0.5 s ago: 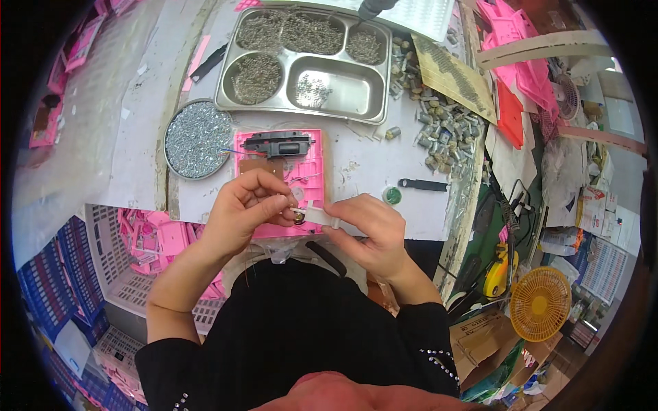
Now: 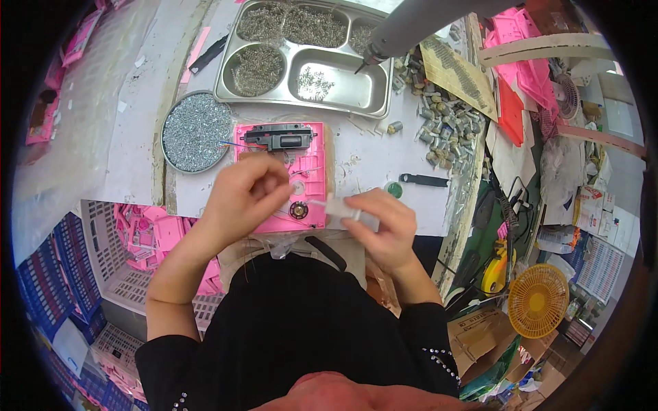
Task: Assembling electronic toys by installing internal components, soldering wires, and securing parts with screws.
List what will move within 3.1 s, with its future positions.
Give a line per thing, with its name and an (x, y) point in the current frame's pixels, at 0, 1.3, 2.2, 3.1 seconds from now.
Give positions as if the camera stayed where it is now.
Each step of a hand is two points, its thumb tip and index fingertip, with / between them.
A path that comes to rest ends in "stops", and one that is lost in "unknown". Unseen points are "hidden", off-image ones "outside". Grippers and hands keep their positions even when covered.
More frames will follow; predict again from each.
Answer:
white plastic part with thin shaft: (339, 209) (299, 187) hidden hidden
small metal motor: (395, 127) (395, 127) (364, 165) (435, 191)
left hand: (288, 197)/(283, 186) (282, 196)/(282, 187) (358, 178)/(357, 156) (435, 71)/(440, 59)
right hand: (343, 222)/(348, 201) (312, 199)/(308, 185) (366, 182)/(368, 165) (433, 205)/(426, 174)

